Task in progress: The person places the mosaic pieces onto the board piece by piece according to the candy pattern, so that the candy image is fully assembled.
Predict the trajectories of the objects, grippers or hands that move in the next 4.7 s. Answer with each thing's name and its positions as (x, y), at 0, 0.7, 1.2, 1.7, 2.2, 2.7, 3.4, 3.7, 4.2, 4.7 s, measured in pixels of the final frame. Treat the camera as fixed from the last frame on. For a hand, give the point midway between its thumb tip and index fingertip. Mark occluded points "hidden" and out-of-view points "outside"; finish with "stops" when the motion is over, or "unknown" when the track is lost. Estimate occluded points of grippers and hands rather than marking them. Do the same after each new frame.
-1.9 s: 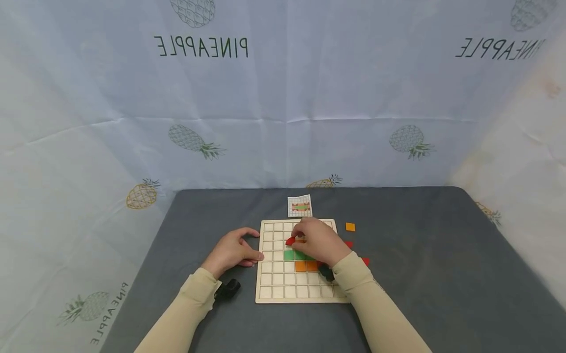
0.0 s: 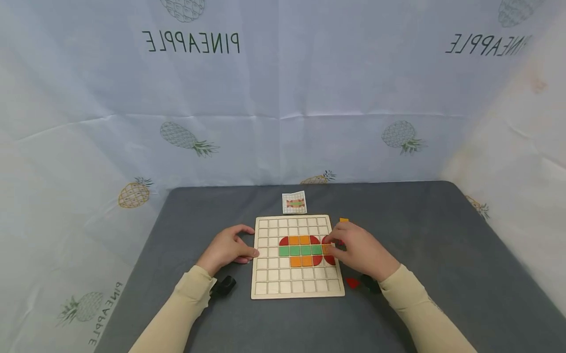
red quarter-circle tile: (358, 256) (358, 256) (358, 256) (365, 259) (357, 254) (305, 248) (286, 260) stops
right hand: (327, 252) (369, 273) (359, 261) (367, 264) (359, 261) (307, 256) (287, 267) stops

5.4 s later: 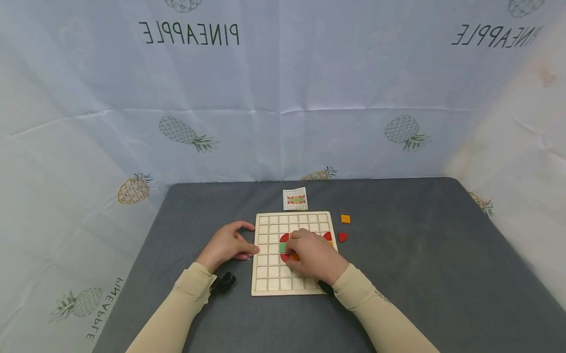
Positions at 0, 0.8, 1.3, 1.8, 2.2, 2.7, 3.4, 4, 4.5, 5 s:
red quarter-circle tile: (354, 280) (354, 280) (354, 280) (354, 278) (355, 270) (310, 242) (271, 235) (272, 238) stops
right hand: (286, 264) (308, 254) (348, 274) (354, 284) (353, 276) (309, 249) (270, 240) (271, 241) (272, 242) (314, 232)

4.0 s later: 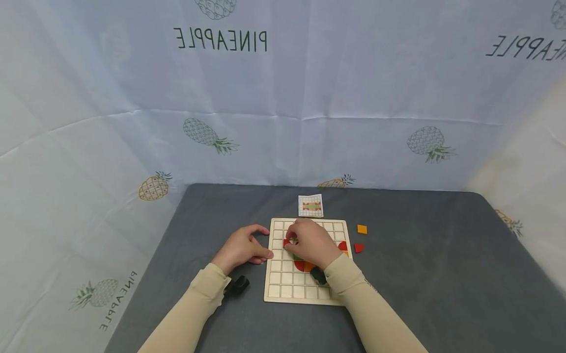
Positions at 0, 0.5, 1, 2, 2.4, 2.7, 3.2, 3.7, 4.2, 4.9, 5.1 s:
orange square tile: (362, 229) (362, 229) (362, 229) (364, 229) (363, 230) (362, 230) (351, 231) (301, 243) (289, 253) stops
right hand: (286, 247) (287, 248) (329, 240) (366, 232) (367, 234) (366, 234) (353, 236) (304, 248) (290, 258) (292, 257) (305, 250)

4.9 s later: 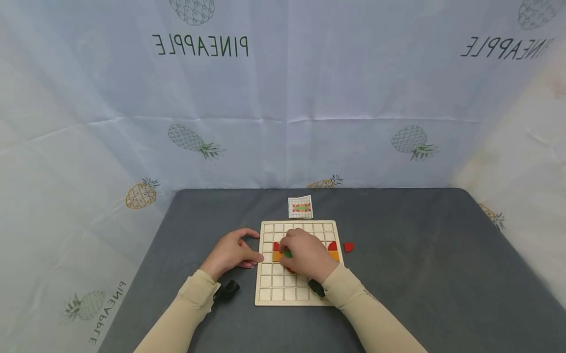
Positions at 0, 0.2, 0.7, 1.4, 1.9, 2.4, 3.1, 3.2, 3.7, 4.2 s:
red quarter-circle tile: (348, 247) (348, 247) (348, 247) (349, 247) (350, 247) (348, 246) (288, 256) (282, 260) (278, 267) (278, 268)
right hand: (281, 259) (294, 252) (347, 248) (350, 251) (350, 253) (346, 251) (286, 263) (281, 266) (276, 272) (277, 271)

